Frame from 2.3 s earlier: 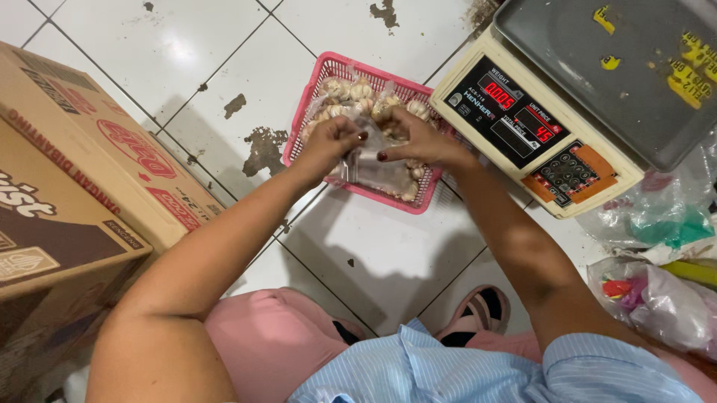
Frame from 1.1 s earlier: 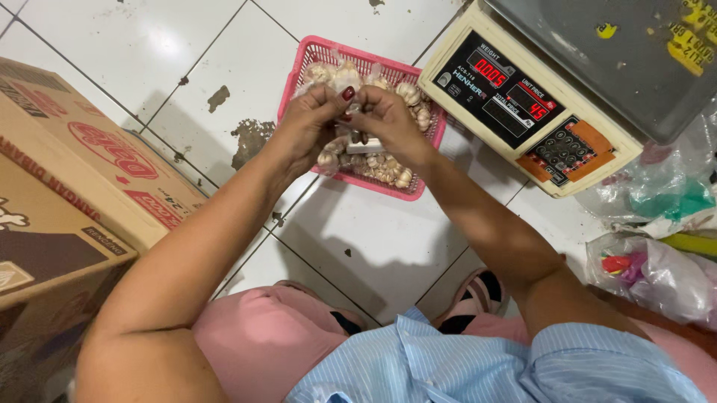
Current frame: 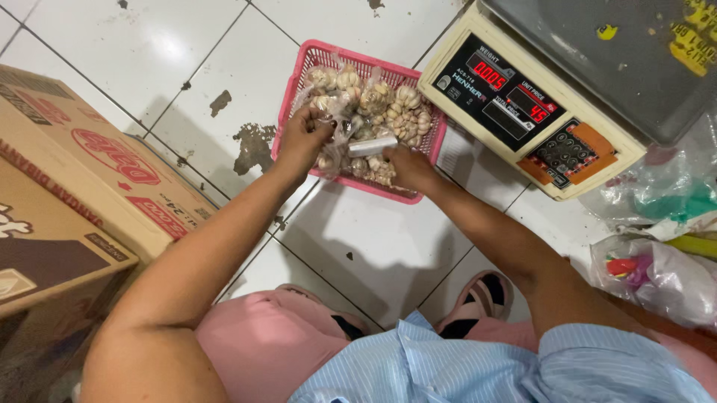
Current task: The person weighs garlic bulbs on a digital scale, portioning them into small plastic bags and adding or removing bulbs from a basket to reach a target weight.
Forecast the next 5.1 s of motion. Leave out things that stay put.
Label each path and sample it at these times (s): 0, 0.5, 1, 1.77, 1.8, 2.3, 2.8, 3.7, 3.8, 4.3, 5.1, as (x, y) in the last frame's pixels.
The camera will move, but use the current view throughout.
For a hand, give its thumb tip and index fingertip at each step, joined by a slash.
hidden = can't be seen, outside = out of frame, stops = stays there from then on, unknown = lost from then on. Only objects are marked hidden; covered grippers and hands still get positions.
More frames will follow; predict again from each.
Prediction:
small clear plastic bag: (335, 127) (341, 150) (350, 148) (339, 137) (340, 137) (357, 136) (479, 63) (599, 51) stops
left hand: (332, 126)/(329, 118) (330, 114)/(336, 108) (335, 120)/(343, 115) (324, 118)/(328, 120) (324, 118)/(329, 120) (342, 122)/(349, 119) outside (487, 61)/(491, 57) (487, 60)/(490, 57) (419, 133)/(412, 123) (376, 153)/(376, 141)
right hand: (395, 182)/(384, 155) (355, 148)/(341, 124) (356, 125)/(353, 134) (384, 154)/(379, 151) (388, 163)/(381, 160) (389, 142)/(381, 121) (518, 23)/(511, 17) outside (701, 110)/outside (460, 178)/(446, 173) (407, 158)/(404, 151)

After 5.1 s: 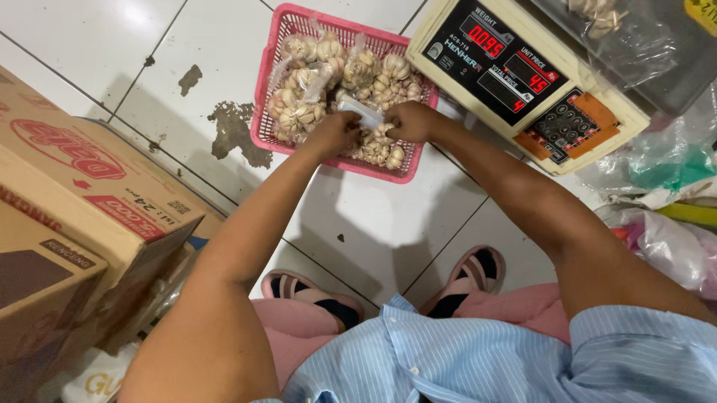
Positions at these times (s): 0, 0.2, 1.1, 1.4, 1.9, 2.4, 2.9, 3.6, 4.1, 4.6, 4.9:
small clear plastic bag: (614, 25) (614, 25) (614, 25) (614, 25) (614, 25) (614, 25) (614, 25) outside (626, 21) outside outside
folded pack of clear plastic bags: (361, 112) (361, 112) (363, 151) stops
small garlic bulb: hidden hidden hidden hidden (363, 111) (392, 111) (409, 77) hidden hidden hidden hidden
left hand: (359, 132)/(359, 118) (356, 134)/(355, 121) (351, 168)/(344, 158) (343, 150)/(337, 144) (354, 119)/(360, 102) (385, 110)/(386, 101) (396, 95)/(396, 70) (584, 27)/(618, 0) (590, 12)/outside (376, 23)/outside (336, 48)/(338, 25)
right hand: (393, 135)/(390, 127) (398, 121)/(391, 116) (371, 137)/(366, 128) (367, 142)/(366, 122) (367, 124)/(360, 95) (403, 130)/(393, 97) (426, 98)/(422, 64) (625, 50)/(628, 49) (695, 37)/(707, 15) (404, 136)/(398, 130) (406, 111)/(402, 99)

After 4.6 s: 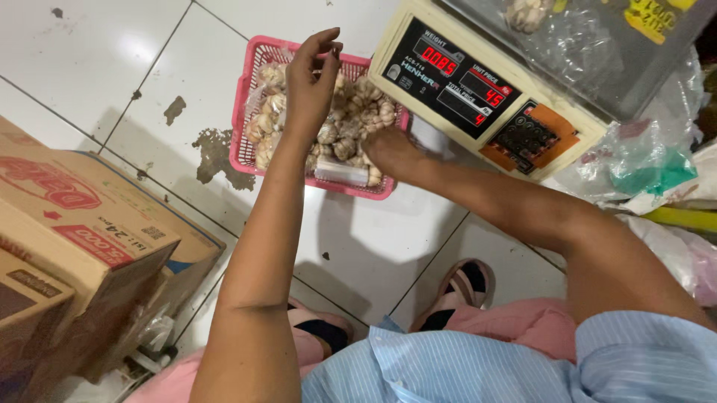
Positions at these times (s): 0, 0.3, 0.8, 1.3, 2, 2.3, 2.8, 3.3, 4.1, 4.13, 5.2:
small clear plastic bag: (546, 22) (546, 22) (546, 22) (546, 22) (545, 9) (546, 4) outside (426, 137) (274, 88) (269, 86) (254, 114)
small garlic bulb: hidden hidden hidden (367, 162) (644, 84) (618, 26) (618, 26) hidden hidden hidden hidden
left hand: (332, 57)/(333, 33) (300, 81)/(301, 60) (333, 121)/(333, 111) (334, 95)/(335, 78) (585, 89)/(582, 79) (589, 76)/(592, 59) (382, 161)/(368, 153) (446, 151)/(432, 108) (248, 57)/(243, 61) (241, 55)/(239, 57) (247, 88)/(244, 86)
right hand: (380, 157)/(374, 151) (384, 131)/(380, 120) (351, 111)/(346, 91) (359, 175)/(354, 171) (621, 102)/(600, 84) (618, 95)/(625, 53) (575, 111)/(694, 31) (428, 78)/(404, 75) (304, 70)/(287, 72) (296, 80)/(280, 82) (253, 104)/(245, 86)

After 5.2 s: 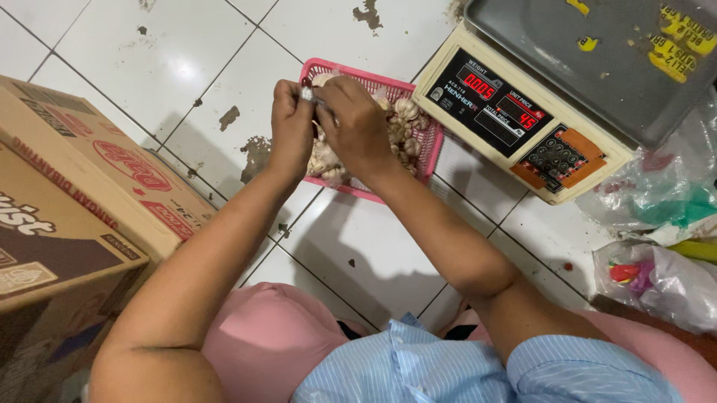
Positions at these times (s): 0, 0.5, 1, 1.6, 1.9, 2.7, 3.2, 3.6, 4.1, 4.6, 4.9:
small clear plastic bag: (316, 118) (342, 142) (339, 130) (348, 136) (350, 140) (335, 144) (375, 159) hidden hidden hidden hidden
small clear plastic bag: hidden hidden hidden hidden hidden hidden hidden hidden (362, 162) (381, 174) (393, 171)
folded pack of clear plastic bags: (376, 183) (376, 183) (376, 183) (376, 183) (376, 183) (376, 183) (376, 183) (376, 183) (376, 183) (387, 186) (397, 183)
left hand: (309, 97)/(306, 95) (340, 124)/(332, 112) (327, 103)/(332, 113) (334, 122)/(331, 118) (328, 119)/(333, 85) (329, 103)/(317, 105) (295, 92)/(286, 96) (315, 124)/(319, 129) (348, 168)/(343, 163) (374, 187)/(371, 165) (387, 168)/(378, 161)
right hand: (320, 107)/(318, 91) (351, 112)/(349, 104) (344, 120)/(339, 99) (345, 114)/(346, 110) (354, 114)/(358, 109) (336, 130)/(333, 130) (376, 133)/(366, 139) (364, 160)/(361, 153) (371, 165)/(388, 156) (376, 158)/(383, 153) (384, 161)/(383, 156)

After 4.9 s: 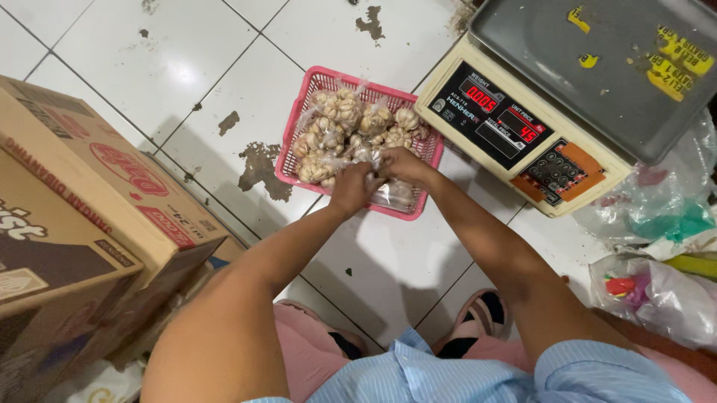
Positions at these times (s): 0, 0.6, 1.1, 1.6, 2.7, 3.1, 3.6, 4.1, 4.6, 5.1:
small clear plastic bag: (388, 185) (379, 142) (358, 149) (336, 138) (328, 157) (333, 159) (319, 164) (325, 170) (334, 175) (318, 187)
folded pack of clear plastic bags: (391, 196) (384, 190) (366, 192) stops
pinkish garlic bulb: hidden hidden hidden hidden hidden (367, 147) (322, 165) (328, 172) (338, 176) (317, 188)
left hand: (382, 181)/(373, 174) (376, 188)/(365, 183) (359, 168)/(334, 127) (325, 144)/(328, 137) (318, 157)/(319, 152) (326, 156)/(319, 142) (312, 154)/(313, 151) (314, 165)/(314, 162) (321, 170)/(319, 167) (308, 178)/(307, 180)
right hand: (378, 175)/(377, 169) (383, 128)/(377, 126) (361, 147)/(375, 147) (350, 144)/(353, 139) (383, 170)/(381, 147) (371, 144)/(365, 132) (332, 182)/(329, 160) (391, 140)/(388, 133) (420, 132)/(425, 123) (400, 148)/(404, 145)

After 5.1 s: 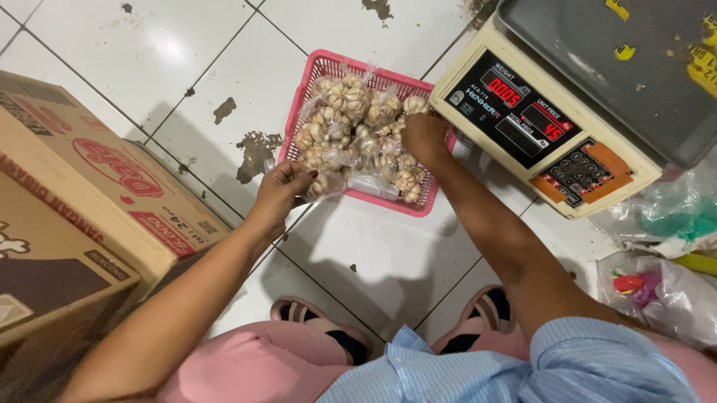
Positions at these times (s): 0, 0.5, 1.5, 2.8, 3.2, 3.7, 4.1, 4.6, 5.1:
small clear plastic bag: (322, 182) (323, 181) (331, 164) (327, 165) (339, 169) (549, 54) outside (699, 58) (624, 146)
pinkish garlic bulb: (320, 184) (322, 182) (332, 166) (323, 171) (332, 180) (529, 74) outside outside (609, 153)
greyish garlic bulb: hidden (388, 155) (362, 147) hidden hidden hidden hidden hidden hidden
large white garlic bulb: (416, 106) (416, 106) (416, 106) (397, 98) (349, 146) (528, 99) (702, 53) (688, 60) (627, 148)
left hand: (310, 173)/(310, 175) (315, 171)/(313, 175) (327, 154)/(327, 151) (307, 153)/(312, 156) (329, 128)/(335, 129) outside (713, 74)/(698, 46) (463, 118)/(463, 112) (628, 166)/(649, 74)
right hand: (406, 136)/(410, 133) (395, 157)/(384, 138) (379, 171)/(361, 135) (396, 108)/(404, 89) (367, 168)/(362, 133) outside (673, 128)/(683, 112) (716, 157)/outside (661, 141)/(656, 127)

